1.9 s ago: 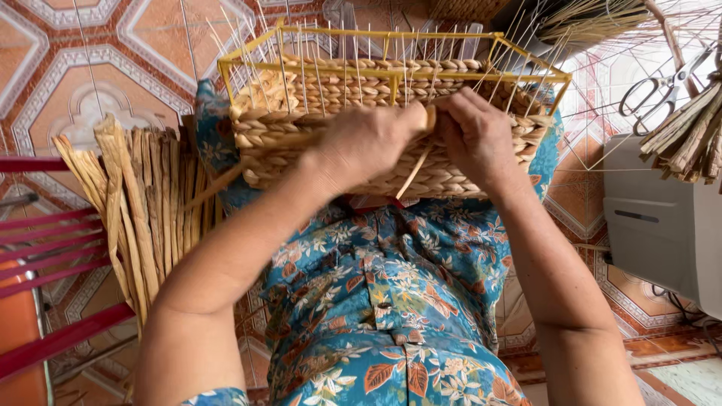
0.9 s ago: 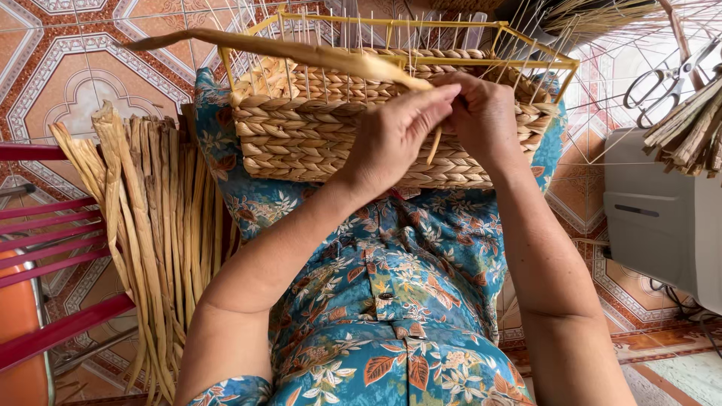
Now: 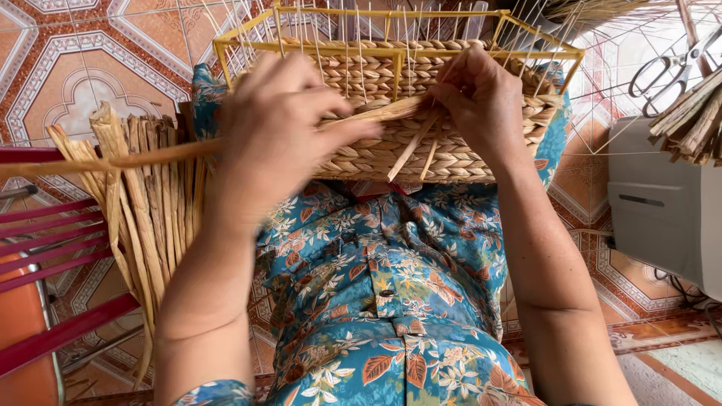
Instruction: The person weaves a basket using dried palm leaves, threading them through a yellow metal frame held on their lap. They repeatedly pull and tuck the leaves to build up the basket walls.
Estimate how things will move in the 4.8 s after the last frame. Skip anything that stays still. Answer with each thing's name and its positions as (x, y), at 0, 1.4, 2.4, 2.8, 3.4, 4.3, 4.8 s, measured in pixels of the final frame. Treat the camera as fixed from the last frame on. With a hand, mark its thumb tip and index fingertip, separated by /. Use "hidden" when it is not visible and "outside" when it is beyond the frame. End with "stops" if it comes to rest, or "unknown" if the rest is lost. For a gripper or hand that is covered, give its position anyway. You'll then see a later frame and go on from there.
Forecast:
long dried palm leaf strip: (197, 150) (257, 207) (336, 193) (336, 193) (336, 193) (214, 133) (212, 151)
long dried palm leaf strip: hidden hidden hidden (149, 97) (403, 164) (371, 175) (324, 169)
left hand: (379, 146)/(353, 113) (434, 104)/(427, 104) (147, 144)/(142, 146) (143, 153)/(136, 156) (400, 185)/(400, 148) (421, 113)/(415, 93) (411, 134)/(412, 80)
right hand: (437, 87)/(448, 83) (436, 81)/(434, 80) (494, 102)/(495, 98) (503, 113)/(502, 104) (413, 170)/(416, 169) (439, 119)/(443, 118) (428, 76)/(436, 75)

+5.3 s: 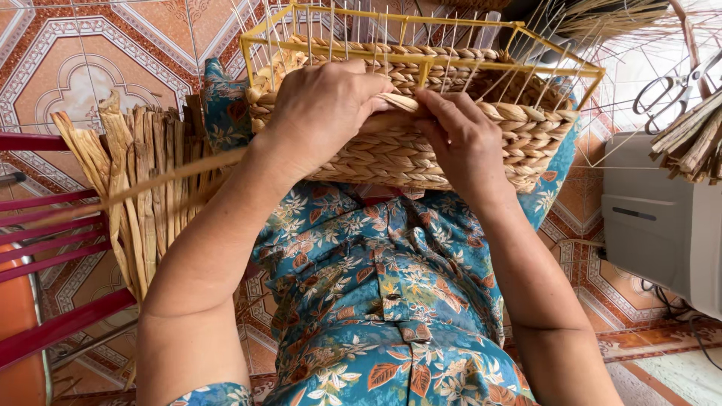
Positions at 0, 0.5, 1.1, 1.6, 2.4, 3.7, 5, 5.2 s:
woven basket with yellow metal frame: (415, 107) (416, 109) (419, 105) (417, 100) (409, 101) (401, 106) (422, 108) (431, 106)
long dried palm leaf strip: (197, 167) (255, 48) (435, 38) (474, 26) (462, 76) (454, 78) (257, 139) (255, 133)
long dried palm leaf strip: (281, 163) (226, 156) (226, 237) (237, 265) (320, 202) (320, 202) (320, 202) (205, 304)
left hand: (384, 102)/(382, 91) (401, 106)/(400, 100) (409, 81)/(406, 84) (409, 76)/(409, 80) (369, 76)/(378, 73) (301, 95)/(315, 99) (306, 175)/(304, 179) (416, 154)/(411, 112)
right hand: (423, 123)/(426, 96) (438, 92)/(445, 85) (441, 116)/(431, 84) (432, 107)/(425, 97) (523, 113)/(515, 106) (559, 140)/(556, 135) (572, 122)/(567, 123) (488, 102)/(479, 95)

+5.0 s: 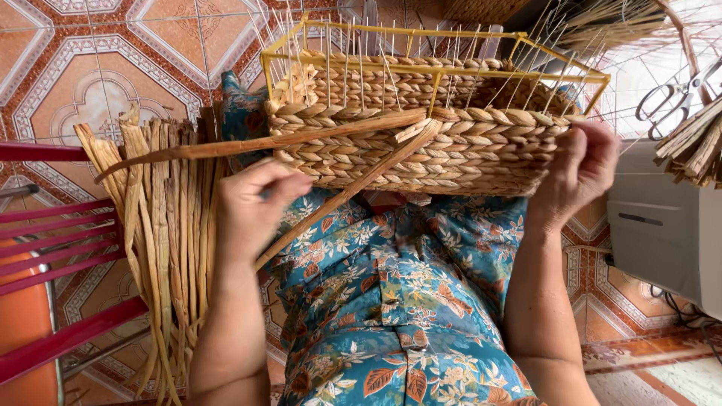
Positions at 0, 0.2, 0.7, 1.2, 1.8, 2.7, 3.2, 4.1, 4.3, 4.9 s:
long dried palm leaf strip: (265, 142) (264, 136) (236, 131) (238, 185) (334, 167) (239, 173) (256, 160) (333, 46) (362, 41) (255, 122)
long dried palm leaf strip: (316, 214) (212, 304) (184, 48) (393, 24) (182, 183) (169, 157) (173, 160) (169, 172) (180, 174) (198, 211)
left hand: (312, 179)/(310, 183) (422, 160)/(417, 118) (397, 100)/(385, 90) (409, 87)/(413, 91) (362, 123)/(352, 112) (378, 95)/(371, 110) (365, 87)/(360, 101) (384, 114)/(366, 121) (387, 89)/(388, 100) (392, 137)/(398, 113)
right hand: (577, 131)/(571, 132) (493, 110)/(485, 102) (413, 108)/(419, 97) (427, 93)/(428, 86) (416, 92)/(424, 88) (393, 114)/(400, 120) (399, 101)/(402, 102) (399, 95)/(402, 89) (405, 89)/(406, 90) (398, 83)/(390, 82)

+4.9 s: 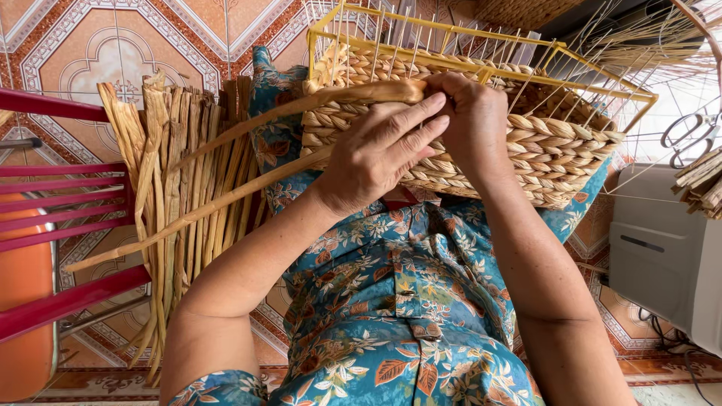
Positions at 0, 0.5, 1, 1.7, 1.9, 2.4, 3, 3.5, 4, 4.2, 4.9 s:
long dried palm leaf strip: (282, 109) (224, 140) (247, 64) (243, 89) (250, 123) (247, 138) (350, 30) (200, 204) (161, 168) (178, 127) (334, 52)
long dried palm leaf strip: (231, 197) (330, 157) (160, 144) (393, 37) (262, 31) (194, 94) (163, 67) (160, 146) (196, 95) (187, 100) (178, 110)
left hand: (424, 139)/(436, 116) (351, 107)/(344, 101) (363, 103)/(370, 98) (425, 102)/(412, 107) (393, 97)/(382, 88) (363, 112)/(370, 96) (388, 83)/(376, 80) (395, 120)/(393, 111) (324, 106)/(312, 95) (330, 110)/(345, 89) (321, 74)/(333, 43)
right hand: (432, 84)/(424, 83) (432, 84)/(437, 86) (419, 105)/(420, 88) (425, 82)/(421, 80) (414, 97)/(410, 94) (426, 73)/(429, 76) (397, 82)/(405, 81) (394, 81)/(389, 78) (393, 75)/(401, 74) (392, 84)/(398, 84) (376, 100)/(376, 96)

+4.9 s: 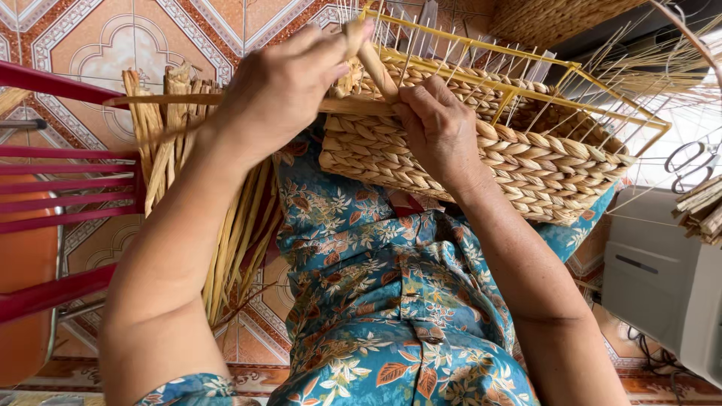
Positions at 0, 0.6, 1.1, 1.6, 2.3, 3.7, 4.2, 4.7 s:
long dried palm leaf strip: (367, 56) (211, 85) (179, 92) (257, 118) (229, 73) (269, 58) (258, 44) (205, 116)
long dried palm leaf strip: (209, 99) (251, 121) (363, 47) (380, 47) (237, 145) (291, 34) (405, 32) (187, 174)
left hand: (355, 76)/(370, 48) (374, 92)/(369, 105) (360, 104)/(335, 111) (412, 106)/(405, 108) (346, 119)/(362, 90) (236, 26)/(228, 37) (385, 77)/(378, 79) (331, 101)/(308, 96)
right hand: (400, 106)/(401, 102) (400, 99)/(398, 96) (408, 85)/(410, 88) (413, 80)/(411, 83) (434, 63)/(434, 68) (381, 90)/(384, 82) (401, 76)/(404, 76) (388, 82)/(391, 81)

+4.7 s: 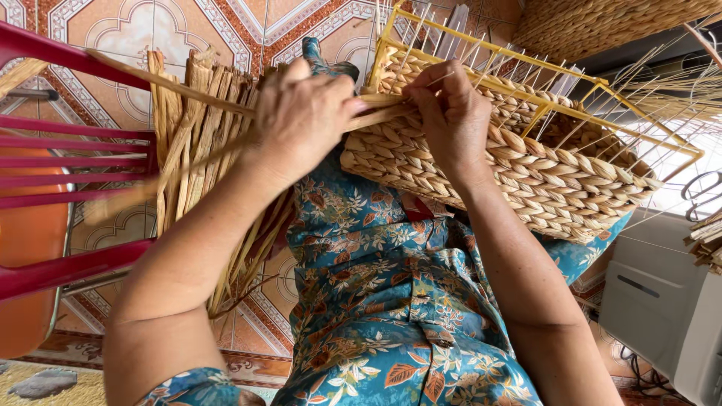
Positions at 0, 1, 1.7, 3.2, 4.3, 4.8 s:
woven basket with yellow metal frame: (510, 133) (510, 133) (501, 133) (514, 130) (509, 137) (497, 123)
long dried palm leaf strip: (226, 105) (412, 33) (339, 93) (396, 20) (356, 53) (284, 58)
long dried palm leaf strip: (203, 164) (242, 69) (331, 118) (267, 106) (260, 140) (260, 140)
left hand: (355, 98)/(332, 91) (391, 74)/(392, 80) (331, 99)/(324, 86) (359, 65)/(374, 53) (296, 49)/(310, 51) (227, 36)/(260, 31)
right hand: (416, 84)/(420, 83) (413, 78)/(416, 76) (395, 68)/(399, 66) (376, 99)/(373, 80) (454, 103)/(435, 105) (377, 67)/(375, 61)

